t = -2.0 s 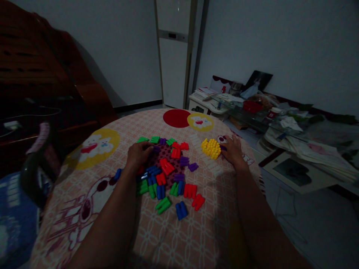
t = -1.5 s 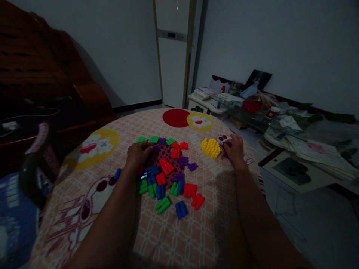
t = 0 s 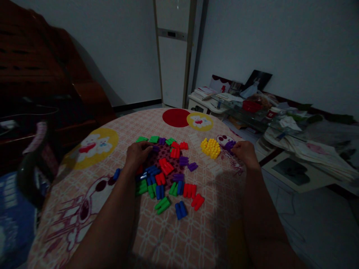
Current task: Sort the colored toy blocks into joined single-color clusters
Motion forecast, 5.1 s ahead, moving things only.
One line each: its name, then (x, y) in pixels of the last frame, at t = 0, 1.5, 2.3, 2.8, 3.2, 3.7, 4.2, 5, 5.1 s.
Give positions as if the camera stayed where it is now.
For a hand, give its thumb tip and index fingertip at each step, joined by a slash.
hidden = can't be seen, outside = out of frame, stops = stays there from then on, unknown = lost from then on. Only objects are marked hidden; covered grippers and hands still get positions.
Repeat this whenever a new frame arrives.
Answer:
purple toy block: (193, 167) (244, 147) (234, 147) hidden hidden hidden hidden hidden hidden
purple toy block: (183, 161) (183, 161) (183, 161) (183, 162) (193, 153) (247, 140) (239, 149) hidden hidden
purple toy block: (155, 149) (155, 149) (155, 149) (155, 149) (155, 149) (155, 149) (155, 149) (184, 149) (187, 152)
left hand: (151, 147)/(152, 145) (152, 147)/(152, 145) (152, 147)/(152, 145) (152, 147)/(153, 145) (151, 147)/(152, 145) (151, 147)/(152, 145) (151, 147)/(153, 145) (180, 148)/(180, 146) (184, 151)/(185, 150)
right hand: (233, 150)/(232, 151) (246, 145)/(245, 147) (237, 140)/(236, 144) (179, 171)/(183, 159) (188, 157)/(193, 157) (245, 142)/(247, 142) (241, 145)/(241, 147) (185, 153)/(183, 147) (183, 156)/(181, 152)

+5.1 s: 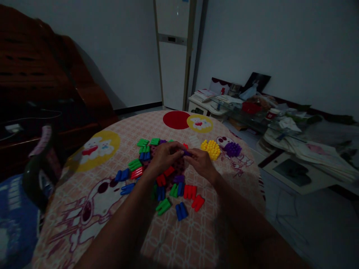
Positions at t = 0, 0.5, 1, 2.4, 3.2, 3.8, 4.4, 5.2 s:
purple toy block: (187, 153) (213, 140) (244, 152) hidden hidden hidden hidden hidden
purple toy block: (163, 142) (163, 142) hidden (163, 142) (192, 163) (238, 152) hidden hidden
purple toy block: (179, 179) (179, 179) (179, 179) (179, 179) (179, 179) (179, 179) (179, 179) (192, 171)
left hand: (184, 153)/(185, 151) (182, 150)/(183, 148) (173, 146)/(173, 145) (162, 149)/(166, 145) (190, 158)/(191, 157) (166, 144)/(166, 142) (138, 153)/(140, 152) (137, 150)/(137, 149)
right hand: (184, 157)/(181, 154) (213, 142)/(213, 139) (247, 149)/(247, 149) (221, 142)/(220, 148) (195, 162)/(191, 161) (242, 155)/(237, 155) (212, 154)/(210, 155) (194, 170)/(194, 170)

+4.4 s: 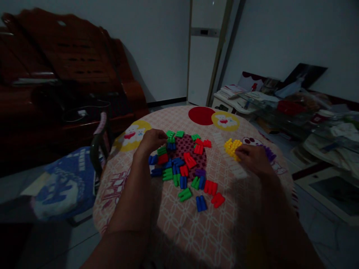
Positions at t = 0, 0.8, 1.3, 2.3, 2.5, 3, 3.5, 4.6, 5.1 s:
purple toy block: (200, 173) (214, 167) (258, 150) hidden hidden hidden hidden hidden hidden
blue toy block: (202, 182) (202, 182) (202, 182) (201, 172) (208, 164) (207, 161) (222, 174) (248, 190) (252, 213)
blue toy block: hidden hidden hidden hidden hidden hidden hidden (157, 155) (180, 162)
left hand: (166, 142)/(167, 141) (165, 139)/(164, 138) (166, 139)/(165, 138) (159, 141)/(159, 140) (155, 144)/(156, 144) (147, 140)/(150, 140) (156, 149)/(157, 149) (155, 152)/(157, 150) (175, 155)/(178, 151)
right hand: (237, 153)/(234, 154) (216, 166)/(216, 166) (260, 148)/(258, 150) (199, 177)/(198, 172) (207, 166)/(208, 165) (209, 157)/(209, 160) (215, 169)/(215, 167) (233, 162)/(233, 164) (239, 165)/(238, 173)

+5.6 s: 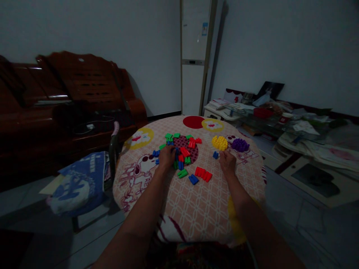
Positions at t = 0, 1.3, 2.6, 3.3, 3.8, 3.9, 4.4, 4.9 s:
blue toy block: (177, 152) (225, 151) (219, 154) (215, 152) stops
blue toy block: (170, 144) (170, 144) (170, 144) (170, 144) (170, 144) (170, 144) (172, 143) (200, 142)
left hand: (175, 150)/(176, 148) (198, 158)/(200, 156) (182, 153)/(185, 151) (209, 157)/(210, 153) (209, 156)/(210, 149) (204, 152)/(205, 145) (172, 143)/(172, 142) (197, 143)/(199, 139)
right hand: (221, 152)/(221, 158) (227, 150)/(229, 151) (221, 158)/(219, 154) (216, 157)/(215, 155) (218, 157)/(215, 153) (219, 158)/(216, 153) (219, 157)/(217, 153) (223, 153)/(221, 150)

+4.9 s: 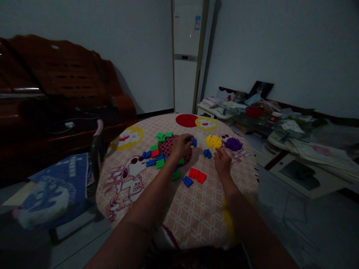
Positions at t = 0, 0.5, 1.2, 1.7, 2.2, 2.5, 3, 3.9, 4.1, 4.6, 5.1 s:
blue toy block: (194, 142) (211, 151) (210, 154) hidden hidden hidden hidden hidden hidden hidden hidden
blue toy block: (146, 155) (146, 155) (147, 155) (147, 155) (167, 140) (206, 152) (216, 153) hidden hidden hidden hidden
blue toy block: (159, 158) (159, 158) (159, 158) (159, 158) (159, 158) (159, 158) (159, 158) (159, 158) (159, 158) (167, 154) (214, 153)
left hand: (190, 143)/(193, 138) (202, 147)/(205, 140) (144, 144)/(145, 140) (147, 155)/(146, 154) (164, 139)/(165, 137) (202, 150)/(204, 148) (194, 145)/(198, 143) (154, 145)/(156, 145) (153, 156)/(152, 156) (166, 151)/(165, 143) (211, 156)/(216, 153)
right hand: (217, 153)/(215, 149) (215, 151)/(213, 148) (214, 151)/(212, 154) (218, 152)/(216, 157) (219, 150)/(216, 154) (210, 153)/(208, 149) (219, 149)/(218, 152) (221, 151)/(219, 155) stops

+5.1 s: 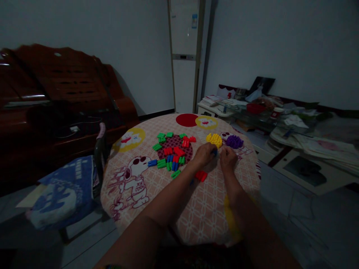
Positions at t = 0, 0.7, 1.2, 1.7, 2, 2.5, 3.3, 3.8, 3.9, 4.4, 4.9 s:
blue toy block: (170, 158) (170, 158) (170, 158) (175, 151) (196, 147) (205, 152) hidden hidden hidden hidden hidden
blue toy block: (175, 166) (175, 166) (175, 166) (175, 166) (175, 166) (175, 166) (176, 166) (202, 153) (212, 152) (219, 149) (219, 155)
left hand: (212, 154)/(216, 151) (211, 156)/(213, 152) (167, 159)/(169, 158) (172, 153)/(172, 151) (194, 149)/(195, 146) (203, 153)/(204, 152) (174, 167)/(172, 165) (202, 152)/(200, 150) (211, 150)/(207, 149) (205, 146)/(203, 146) (154, 162)/(152, 157)
right hand: (224, 150)/(222, 153) (223, 150)/(221, 153) (223, 150)/(221, 155) (223, 150)/(221, 155) (223, 150)/(222, 155) (223, 150)/(221, 155) (223, 151)/(222, 155) (223, 149)/(219, 153) (223, 148)/(219, 153) (218, 150)/(218, 146) (217, 158)/(216, 155)

